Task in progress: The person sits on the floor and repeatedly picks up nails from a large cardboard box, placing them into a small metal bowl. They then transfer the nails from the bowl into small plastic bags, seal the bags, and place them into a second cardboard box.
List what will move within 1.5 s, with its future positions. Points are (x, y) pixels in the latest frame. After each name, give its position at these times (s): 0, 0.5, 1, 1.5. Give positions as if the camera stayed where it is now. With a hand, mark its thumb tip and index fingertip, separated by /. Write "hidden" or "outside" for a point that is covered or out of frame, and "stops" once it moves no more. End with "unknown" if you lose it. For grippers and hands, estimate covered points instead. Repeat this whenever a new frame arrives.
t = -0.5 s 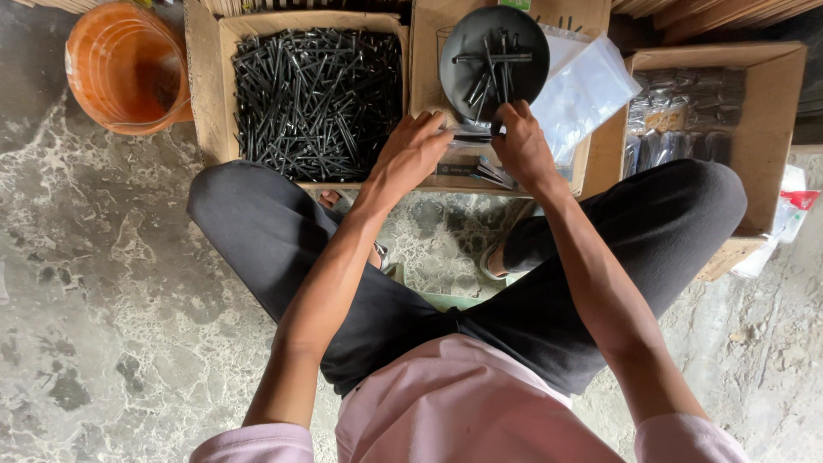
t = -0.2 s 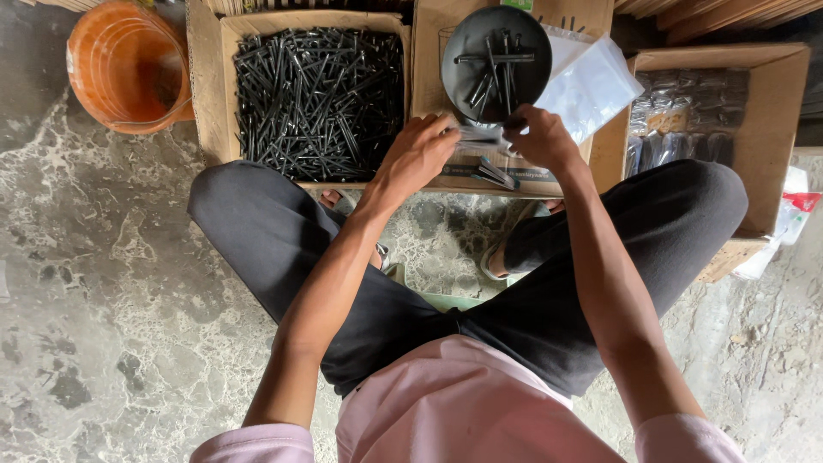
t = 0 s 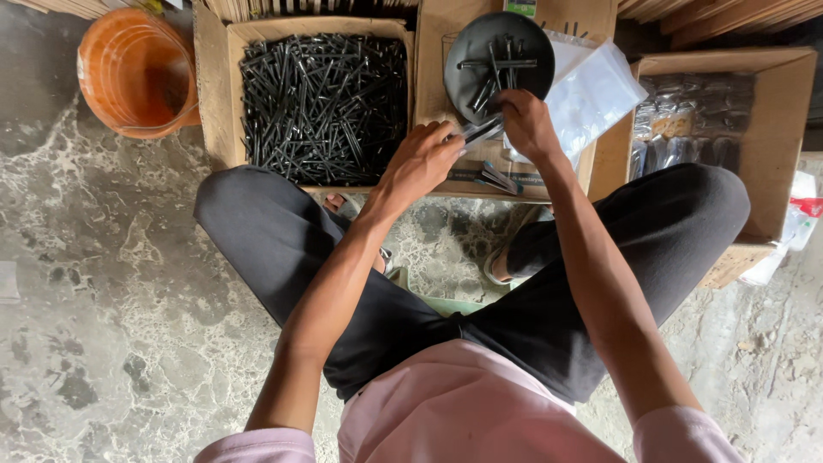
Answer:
few black nails: (511, 80) (511, 82) (526, 111) (509, 122)
right hand: (503, 105)/(489, 100) (490, 120)/(488, 107) (536, 92)/(531, 97) (509, 118)/(512, 110)

